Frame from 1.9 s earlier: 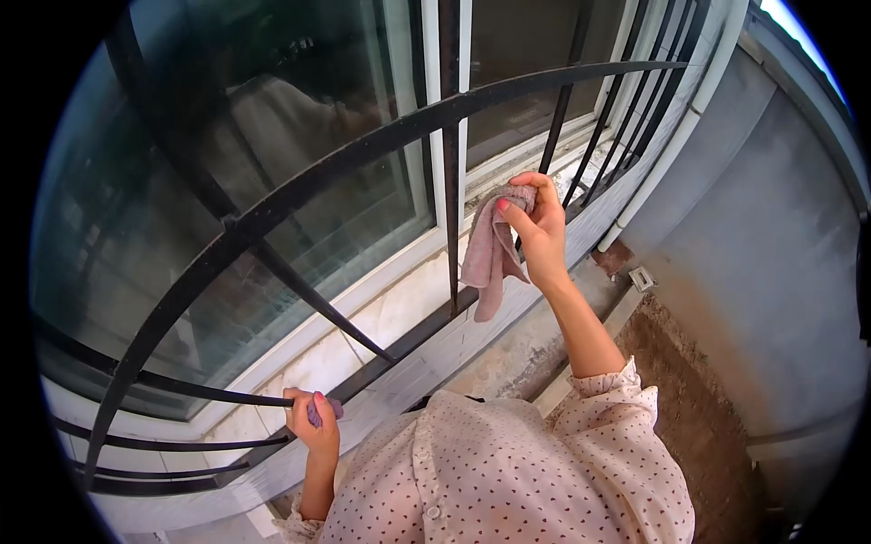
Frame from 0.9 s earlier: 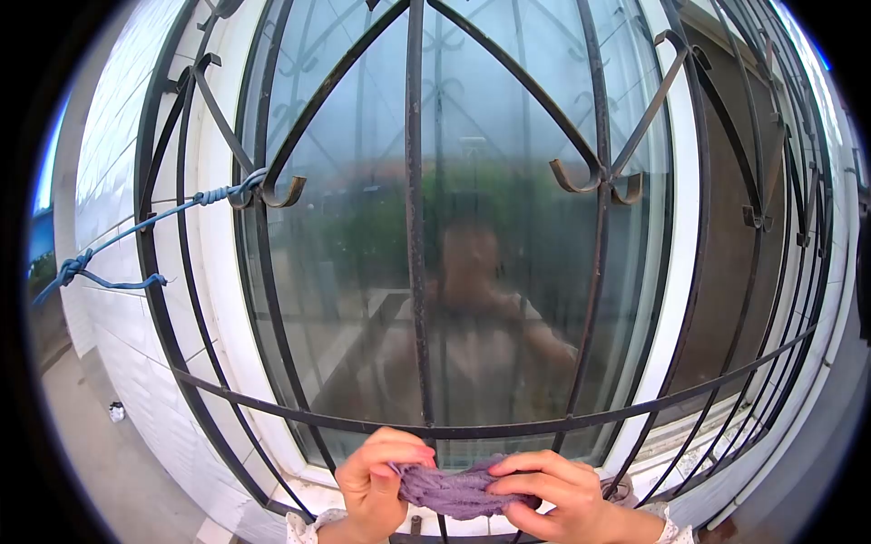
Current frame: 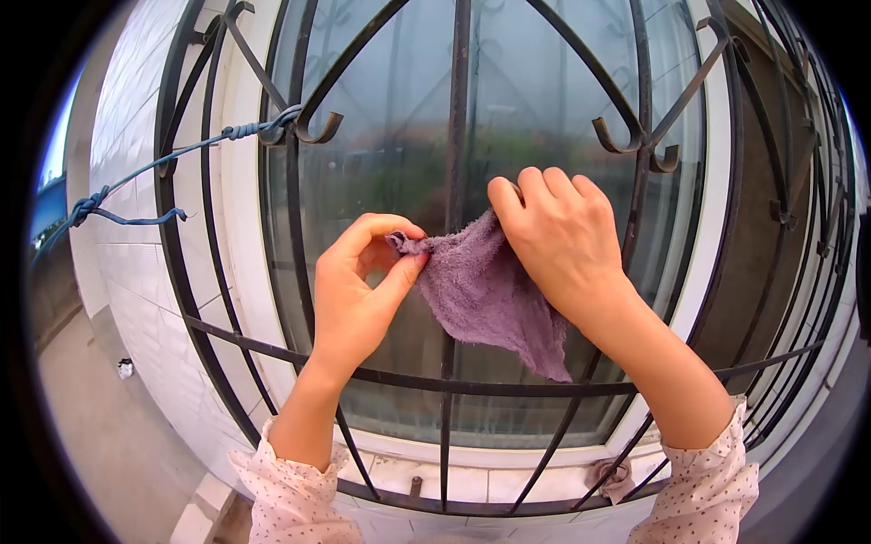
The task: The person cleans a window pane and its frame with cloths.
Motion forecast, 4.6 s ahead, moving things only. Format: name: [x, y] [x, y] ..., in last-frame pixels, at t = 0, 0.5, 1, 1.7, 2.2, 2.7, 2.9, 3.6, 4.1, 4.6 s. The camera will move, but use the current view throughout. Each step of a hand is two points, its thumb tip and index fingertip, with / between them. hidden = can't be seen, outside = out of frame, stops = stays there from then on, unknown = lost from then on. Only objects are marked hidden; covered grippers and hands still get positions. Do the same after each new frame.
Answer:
purple cloth: [490, 292] [480, 195] [434, 151] [369, 29] [577, 58] outside [552, 16] [538, 63] [532, 62] [410, 36]
left hand: [423, 255]/[421, 235] [436, 193]/[442, 184] [396, 133]/[398, 118] outside [617, 85]/[611, 30] outside [581, 20]/outside [568, 72]/[551, 19] [569, 74]/[554, 24] [447, 9]/outside
right hand: [530, 211]/[530, 212] [502, 118]/[507, 108] [456, 141]/[449, 91] [589, 261]/[568, 222] [577, 268]/[555, 251] [577, 273]/[547, 257] [593, 280]/[564, 266] [212, 205]/[203, 125] [638, 112]/[643, 26] [554, 290]/[549, 271]

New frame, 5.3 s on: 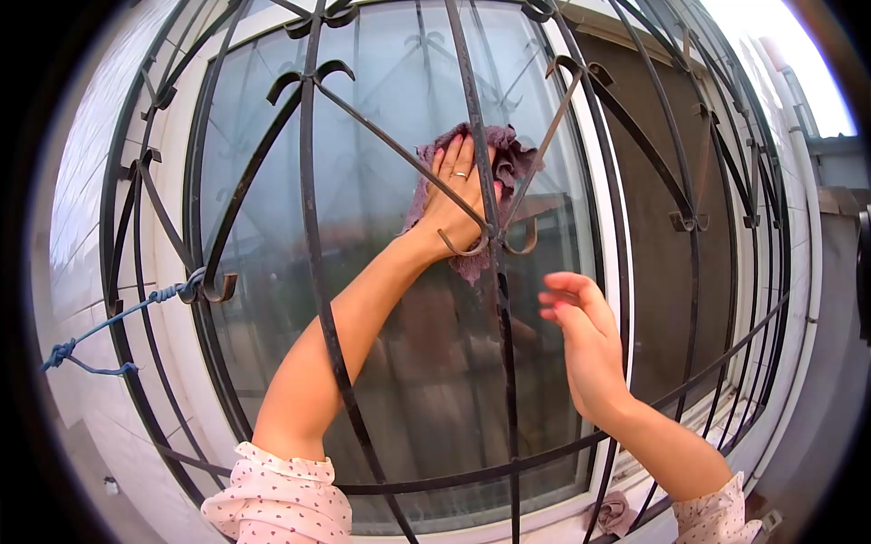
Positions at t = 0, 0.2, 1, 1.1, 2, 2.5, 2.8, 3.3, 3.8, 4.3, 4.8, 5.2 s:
purple cloth: [474, 188] [479, 207] [499, 56] [452, 59] [291, 200] [547, 185] [558, 296] [518, 171] [411, 201] [589, 329] [406, 172] [354, 95]
left hand: [491, 192]/[486, 145] [472, 178]/[478, 148] [304, 222]/[321, 286] [305, 222]/[322, 286] [301, 229]/[319, 289] [307, 226]/[320, 285] [309, 230]/[323, 286] [307, 227]/[325, 289] [308, 227]/[326, 289] [305, 229]/[330, 288] [306, 392]/[281, 339] [289, 454]/[288, 430]
right hand: [562, 301]/[547, 281] [490, 224]/[492, 195] [475, 51]/[506, 32] [431, 55]/[450, 30] [303, 217]/[284, 188] [515, 193]/[540, 172] [559, 290]/[563, 265] [491, 184]/[500, 176] [435, 233]/[429, 194] [543, 383]/[534, 330] [374, 170]/[401, 167] [327, 67]/[356, 67]

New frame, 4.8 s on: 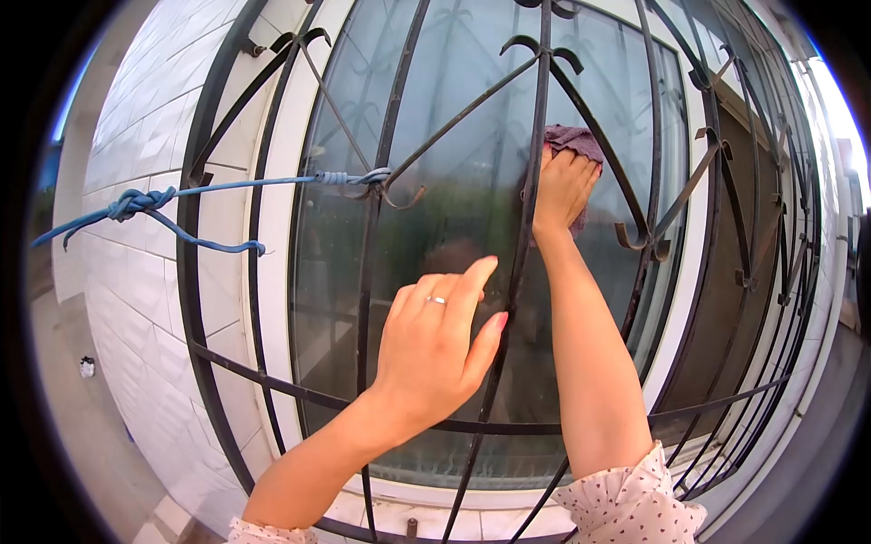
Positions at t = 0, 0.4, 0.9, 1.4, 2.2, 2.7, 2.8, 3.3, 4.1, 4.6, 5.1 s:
purple cloth: [569, 160] [529, 73] [305, 240] [515, 29] [555, 135] [307, 280] [331, 337] [411, 218] [487, 369] [498, 464] [361, 420]
left hand: [491, 320]/[492, 266] [395, 381]/[404, 356] [393, 378]/[401, 354] [397, 379]/[404, 350] [387, 382]/[397, 357] [389, 383]/[397, 357] [390, 382]/[398, 356] [389, 381]/[397, 363] [382, 381]/[401, 374] [399, 487]/[414, 478] [333, 445]/[338, 440]
right hand: [545, 148]/[563, 155] [519, 39]/[535, 49] [323, 256]/[305, 251] [491, 19]/[510, 5] [548, 102]/[569, 89] [332, 303]/[306, 284] [345, 351]/[321, 343] [385, 244]/[382, 218] [512, 365]/[499, 353] [491, 468]/[491, 456] [379, 426]/[365, 411]

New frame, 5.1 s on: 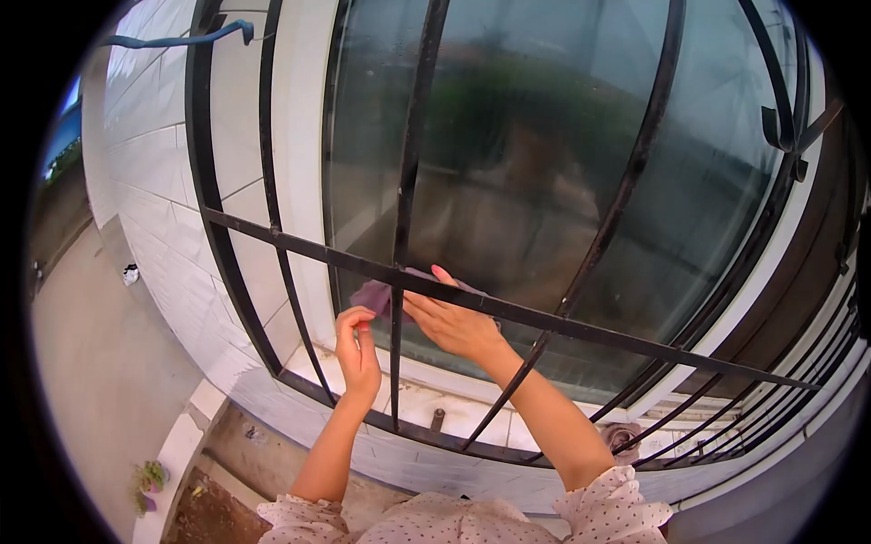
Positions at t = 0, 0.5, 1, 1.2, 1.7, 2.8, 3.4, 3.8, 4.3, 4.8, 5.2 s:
purple cloth: [401, 294] [414, 105] [472, 172] [493, 162] [388, 340] [490, 277] [536, 357] [664, 225] [705, 192] [703, 305] [611, 395]
left hand: [364, 324]/[371, 318] [376, 373]/[382, 368] [337, 375]/[345, 372] [342, 361]/[346, 355] [355, 381]/[357, 373] [525, 290]/[514, 261] [542, 365]/[555, 354] [682, 263]/[677, 245] [712, 214]/[723, 177] [702, 328]/[727, 308] [601, 395]/[621, 391]
right hand: [423, 304]/[408, 283] [377, 136]/[377, 107] [433, 166]/[439, 140] [452, 165]/[461, 142] [386, 350]/[369, 335] [542, 419]/[546, 397] [623, 392]/[627, 373] [620, 393]/[627, 374] [606, 393]/[620, 377] [612, 390]/[631, 374] [614, 386]/[633, 374]

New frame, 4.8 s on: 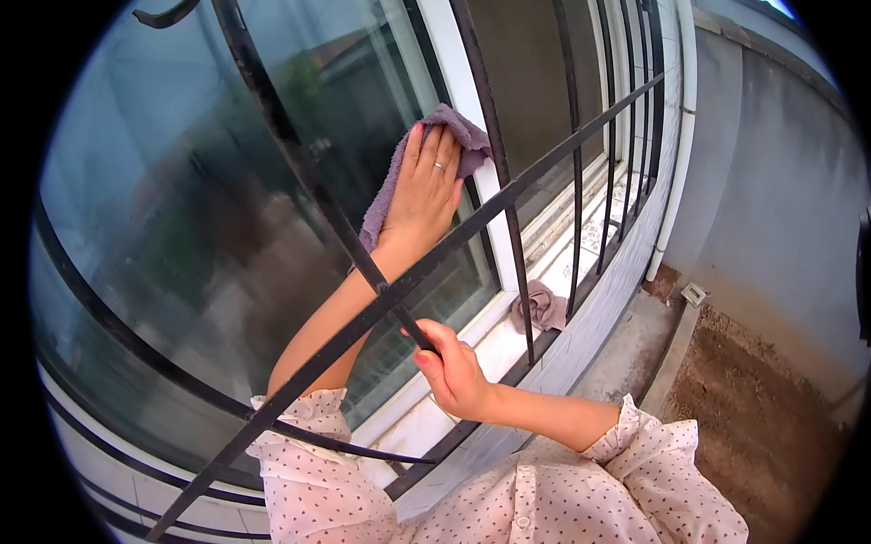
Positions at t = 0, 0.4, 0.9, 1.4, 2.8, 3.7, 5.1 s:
purple cloth: [429, 163] [476, 295] [372, 326] [259, 469] [207, 379] outside hidden
left hand: [455, 180]/[456, 136] [469, 305]/[480, 283] [387, 329]/[379, 306] [239, 450]/[238, 458] [218, 351]/[200, 355] outside unknown
right hand: [417, 354]/[415, 321] [415, 348]/[416, 319] [426, 346]/[417, 319] [422, 344]/[406, 320] [425, 347]/[414, 317] [429, 338]/[415, 313] [419, 346]/[415, 332]

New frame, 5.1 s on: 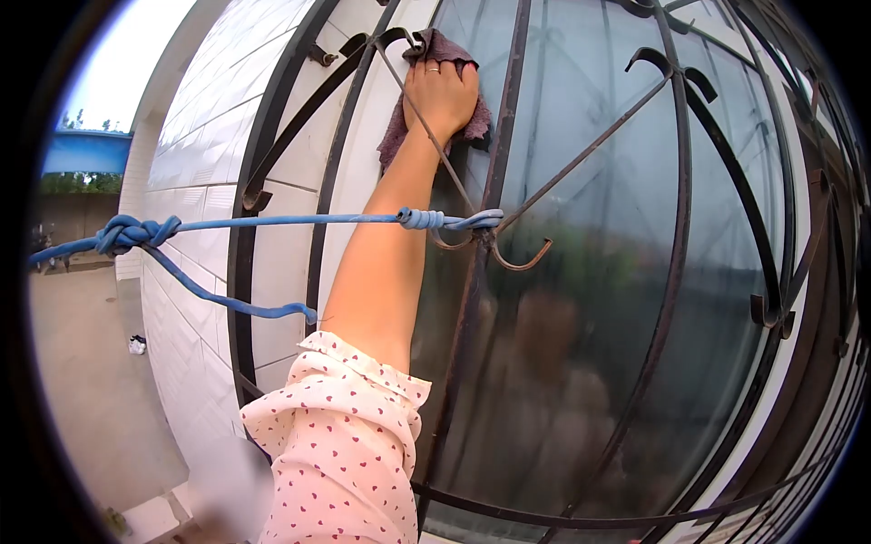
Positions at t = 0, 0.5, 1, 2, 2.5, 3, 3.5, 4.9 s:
purple cloth: [435, 95] [399, 243] [374, 430] [417, 541] outside outside outside [357, 506]
left hand: [466, 73]/[442, 71] [431, 225]/[409, 212] [332, 374]/[343, 379] [414, 515]/[420, 514] [381, 514]/[383, 505] outside outside [339, 468]/[328, 452]
right hand: outside/[625, 541] outside/[629, 536] outside/[628, 535] outside/[623, 542] outside outside [668, 543]/[677, 542] [679, 524]/[679, 525]

